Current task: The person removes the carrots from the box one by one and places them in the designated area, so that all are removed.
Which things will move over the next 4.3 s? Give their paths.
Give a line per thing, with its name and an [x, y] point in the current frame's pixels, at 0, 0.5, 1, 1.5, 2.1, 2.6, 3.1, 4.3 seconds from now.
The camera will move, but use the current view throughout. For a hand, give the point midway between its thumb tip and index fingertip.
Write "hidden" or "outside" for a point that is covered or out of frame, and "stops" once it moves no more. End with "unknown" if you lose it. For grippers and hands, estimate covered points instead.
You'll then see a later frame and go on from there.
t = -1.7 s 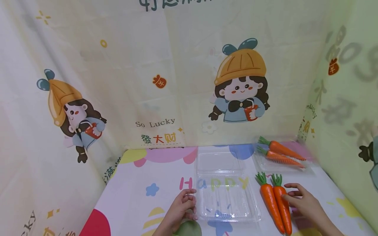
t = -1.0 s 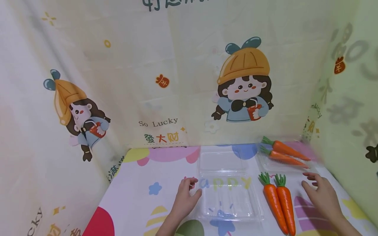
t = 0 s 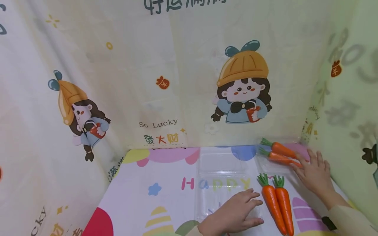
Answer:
empty clear plastic clamshell box: [227, 187] [227, 186] [223, 186] [215, 186] [202, 186] [192, 186] [184, 185] [165, 183]
clear plastic clamshell box: [285, 159] [284, 158] [280, 158] [272, 159] [263, 159] [256, 160] [247, 160] [229, 164]
orange toy carrot: [285, 151] [284, 151] [280, 151] [272, 151] [262, 152] [256, 153] [246, 153] [228, 156]
orange toy carrot: [282, 159] [281, 159] [277, 159] [269, 159] [260, 160] [253, 160] [244, 161] [226, 164]
left hand: [265, 215] [266, 222] [262, 221] [251, 220] [235, 215] [222, 212] [214, 212] [188, 206]
right hand: [297, 159] [295, 159] [292, 160] [283, 163] [273, 164] [266, 164] [256, 165] [237, 168]

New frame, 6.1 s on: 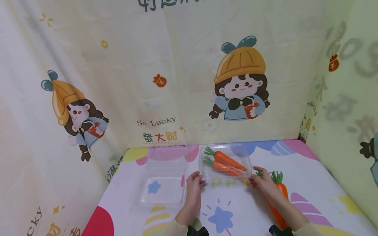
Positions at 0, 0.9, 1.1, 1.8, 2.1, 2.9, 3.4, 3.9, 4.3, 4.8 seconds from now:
clear plastic clamshell box: [226, 165] [224, 173] stops
orange toy carrot: [226, 160] [226, 169] [225, 169] [225, 169] [225, 169] [227, 166] [227, 168] [227, 169] [227, 175] [227, 175]
orange toy carrot: [224, 168] [223, 177] [223, 177] [223, 177] [223, 176] [225, 173] [226, 175] [227, 176] [227, 185] [227, 185]
left hand: [200, 175] [199, 189] [198, 191] [199, 194] [199, 194] [198, 185] [203, 184] [201, 178] [201, 170] [200, 160]
right hand: [255, 173] [255, 185] [254, 187] [256, 189] [256, 191] [255, 189] [257, 183] [258, 184] [253, 183] [251, 178]

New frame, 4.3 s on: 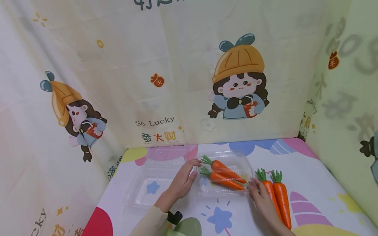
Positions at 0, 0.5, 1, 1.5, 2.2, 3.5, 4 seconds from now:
clear plastic clamshell box: [224, 174] [224, 174] [223, 173] [223, 175] [223, 177] [224, 182] [224, 182]
orange toy carrot: [223, 170] [223, 170] [223, 170] [223, 170] [223, 170] [223, 170] [220, 182]
left hand: [199, 170] [198, 160] [189, 149] [190, 150] [191, 157] [193, 178] [194, 185]
right hand: [252, 182] [250, 178] [251, 179] [253, 185] [252, 189] [233, 183] [227, 185]

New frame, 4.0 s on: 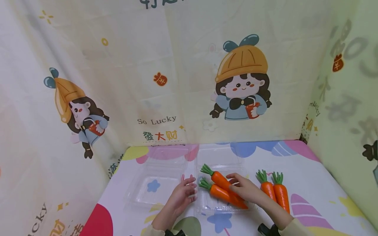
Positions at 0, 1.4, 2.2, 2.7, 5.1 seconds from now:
orange toy carrot: [223, 182] [225, 176] [228, 176] [238, 178] [297, 199]
right hand: [228, 186] [228, 181] [232, 177] [241, 179] [304, 205]

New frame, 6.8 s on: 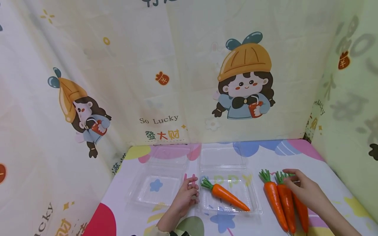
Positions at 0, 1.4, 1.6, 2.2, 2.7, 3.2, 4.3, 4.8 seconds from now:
orange toy carrot: [226, 194] [226, 194] [225, 194] [224, 193] [224, 192] [223, 192] [229, 181] [229, 179]
right hand: [285, 176] [230, 202] [228, 201] [222, 196] [221, 195] [222, 195] [228, 179] [230, 176]

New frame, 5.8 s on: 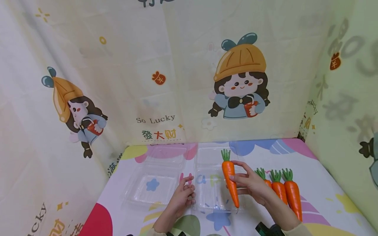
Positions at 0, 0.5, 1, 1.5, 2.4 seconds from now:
orange toy carrot: [230, 178] [246, 183] [262, 187] [279, 192] hidden
right hand: [232, 170] [247, 174] [264, 177] [281, 179] unknown

